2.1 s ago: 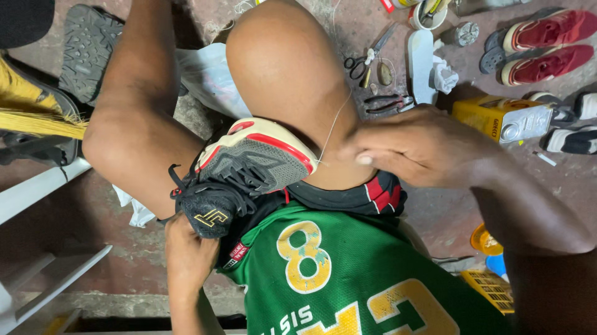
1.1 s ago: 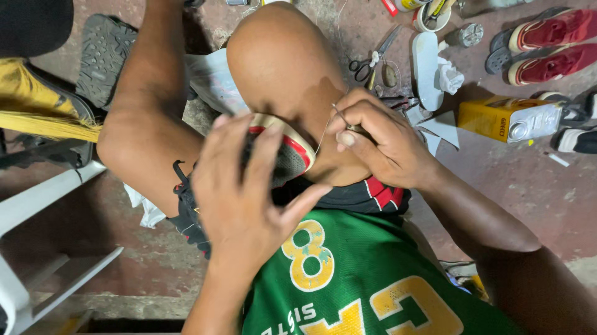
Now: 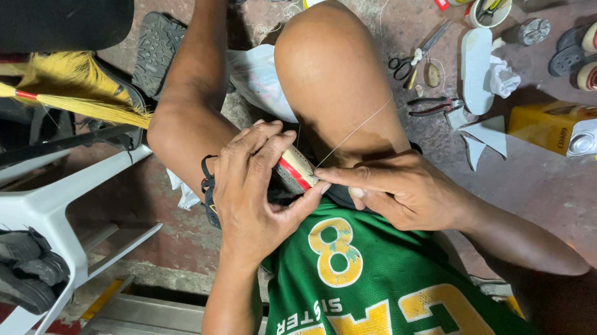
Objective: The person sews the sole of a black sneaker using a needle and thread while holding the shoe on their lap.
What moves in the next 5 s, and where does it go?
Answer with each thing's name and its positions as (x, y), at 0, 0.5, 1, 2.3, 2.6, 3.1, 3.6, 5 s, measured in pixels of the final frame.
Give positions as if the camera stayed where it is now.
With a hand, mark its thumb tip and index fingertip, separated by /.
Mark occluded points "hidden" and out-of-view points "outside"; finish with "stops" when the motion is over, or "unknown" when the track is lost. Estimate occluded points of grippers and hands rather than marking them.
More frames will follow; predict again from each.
black sneaker with red and cream sole: (285, 175) (307, 163) (284, 168) (250, 171) (239, 173) (217, 198) (219, 190) (226, 166)
large wooden-handled awl: (340, 183) (350, 163) hidden (398, 155) stops
white thread: (350, 135) (350, 135) hidden (253, 201) (233, 211) (186, 258) (217, 232) (239, 219)
left hand: (321, 182)/(289, 133) (339, 177)/(313, 120) (310, 188)/(271, 133) (255, 205)/(255, 198) (226, 223)/(222, 219) (194, 254)/(188, 253) (193, 256)/(191, 254) (214, 229)/(224, 226)
right hand: (358, 189)/(323, 169) (390, 187)/(357, 155) (350, 174)/(348, 158) (254, 210)/(226, 189) (255, 201)/(228, 184) (197, 277)/(171, 262) (242, 223)/(224, 217) (246, 197)/(225, 186)

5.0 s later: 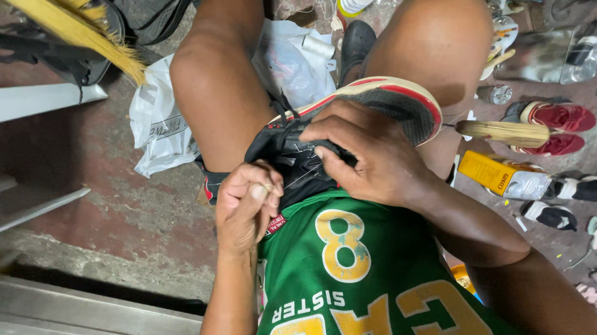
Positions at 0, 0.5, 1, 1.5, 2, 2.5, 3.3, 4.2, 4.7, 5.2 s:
black sneaker with red and cream sole: (359, 107) (372, 104) (359, 116) (313, 141) (320, 137) (307, 138) (316, 132) (294, 137) (291, 134) (289, 138)
large wooden-handled awl: (499, 132) (499, 132) (499, 132) (464, 145) hidden hidden hidden hidden hidden hidden
white thread: (298, 179) (306, 162) hidden hidden hidden hidden hidden hidden hidden hidden
left hand: (259, 187)/(267, 187) (304, 163)/(307, 160) (303, 165)/(305, 146) (285, 179)/(289, 162) (294, 173)/(300, 150) (283, 178)/(291, 158) (299, 144)/(304, 115) (266, 167)/(269, 153) (265, 162)/(267, 147) (251, 157)/(256, 147)
right hand: (321, 155)/(309, 136) (321, 160)/(311, 141) (323, 186)/(307, 165) (467, 168)/(469, 125) (442, 149)/(455, 138) (451, 156)/(437, 134) (441, 156)/(432, 140) (433, 145)/(432, 125) (436, 149)/(440, 132) (426, 134)/(467, 126)

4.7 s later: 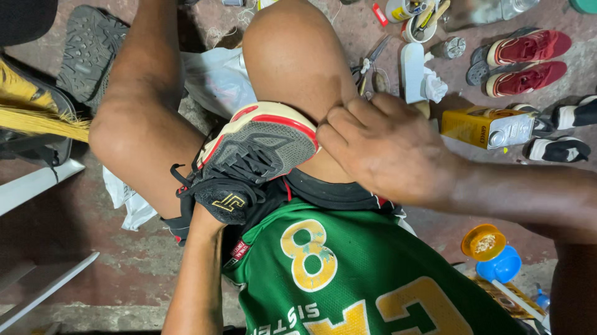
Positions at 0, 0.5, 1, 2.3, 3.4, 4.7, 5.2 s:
black sneaker with red and cream sole: (247, 158) (246, 163) (242, 165) (295, 131) (254, 153) (250, 162) (253, 161)
large wooden-handled awl: hidden hidden (368, 126) (380, 128) hidden (355, 144) (356, 131)
white thread: hidden hidden (331, 128) (326, 136) (353, 118) (324, 139) (166, 224)
left hand: (237, 189)/(234, 175) (221, 189)/(223, 178) (202, 220)/(208, 201) (270, 123)/(259, 100) (367, 176)/(328, 86) (207, 228)/(188, 217) (130, 244)/(136, 272)
right hand: (342, 153)/(338, 137) (334, 138)/(368, 121) (355, 132)/(397, 112) (343, 140)/(348, 135) (461, 12)/(463, 6) (316, 175)/(315, 117) (313, 155)/(308, 109)

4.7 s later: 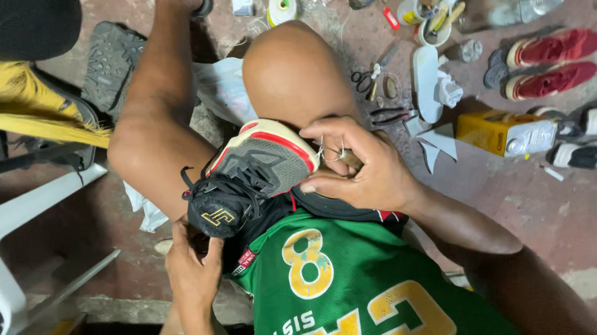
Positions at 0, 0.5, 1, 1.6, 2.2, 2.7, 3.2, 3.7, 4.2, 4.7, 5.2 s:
black sneaker with red and cream sole: (250, 172) (250, 174) (258, 167) (269, 168) (251, 171) (251, 175) (241, 180) (250, 175) (266, 163) (250, 178) (267, 169)
large wooden-handled awl: (349, 158) (347, 147) (350, 136) (361, 148) (380, 163) (381, 141) (305, 166) (330, 138) (317, 119) (322, 119) (401, 111)
white thread: (322, 151) (175, 226) (187, 222) (252, 190) (323, 155) (331, 158) (328, 113) (266, 149) (189, 193) (173, 198) (314, 130)
left hand: (211, 231)/(194, 221) (143, 242)/(148, 269) (155, 243)/(156, 234) (231, 217)/(226, 217) (223, 207)/(228, 204) (224, 219)/(227, 206) (230, 228)/(232, 222) (264, 199)/(218, 174) (323, 175)/(274, 126) (141, 206)/(101, 208) (303, 178)/(265, 118)
right hand: (309, 189)/(307, 134) (307, 169)/(302, 126) (321, 160)/(324, 116) (331, 163)/(336, 124) (359, 196)/(334, 119) (350, 154)/(357, 153) (272, 163)/(292, 161) (308, 116)/(318, 133) (281, 123)/(298, 129) (297, 116)/(308, 133) (403, 79)/(380, 84)

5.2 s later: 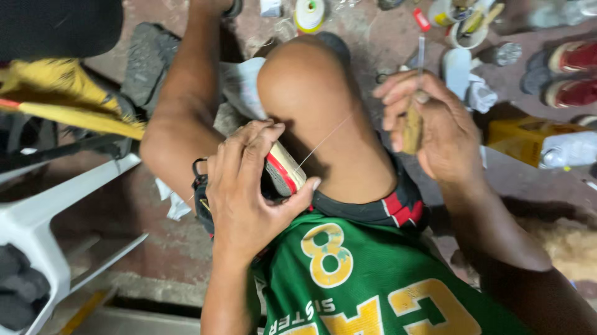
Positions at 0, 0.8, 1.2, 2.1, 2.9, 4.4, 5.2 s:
black sneaker with red and cream sole: (278, 175) (253, 201) (260, 200) (287, 167) (282, 165) (279, 162) (273, 161)
large wooden-handled awl: (412, 123) (305, 214) (308, 212) (332, 173) (331, 164) hidden hidden
left hand: (312, 184)/(278, 127) (296, 208)/(251, 162) (301, 204)/(255, 159) (318, 190)/(303, 140) (320, 181)/(304, 135) (321, 177)/(303, 132) (318, 176)/(301, 131)
right hand: (415, 92)/(393, 96) (319, 223)/(286, 200) (322, 220)/(291, 197) (376, 195)/(338, 168) (383, 167)/(345, 154) (377, 162)/(338, 149) (369, 166)/(334, 149)

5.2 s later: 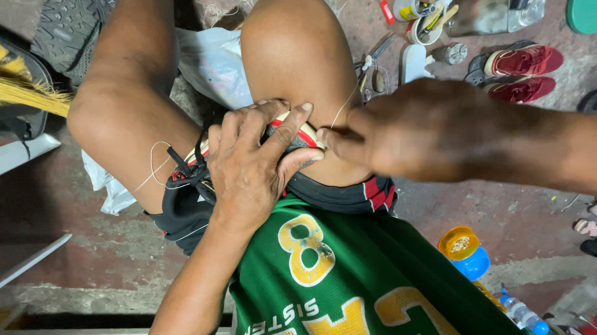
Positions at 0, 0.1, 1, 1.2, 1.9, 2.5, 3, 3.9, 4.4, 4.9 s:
black sneaker with red and cream sole: (271, 140) (271, 137) (277, 139) (277, 142) (295, 153) (299, 155) (298, 167) (297, 139) (296, 155) (291, 165)
small yellow-handled awl: (363, 83) (363, 83) (363, 83) (363, 83) (363, 83) (363, 83) (363, 83) (387, 81) (394, 98) (344, 177)
left hand: (320, 158)/(305, 106) (321, 157)/(305, 105) (322, 160)/(309, 107) (325, 162)/(310, 107) (337, 166)/(311, 104) (333, 167)/(311, 106) (320, 181)/(301, 126) (335, 165)/(300, 108) (330, 179)/(299, 123) (323, 185)/(298, 133)
right hand: (374, 148)/(336, 129) (373, 144)/(333, 123) (364, 151)/(336, 131) (361, 148)/(353, 141) (361, 159)/(358, 140) (382, 118)/(416, 116) (343, 101)/(334, 104) (375, 66)/(397, 57) (396, 96)/(382, 92) (355, 180)/(333, 168)

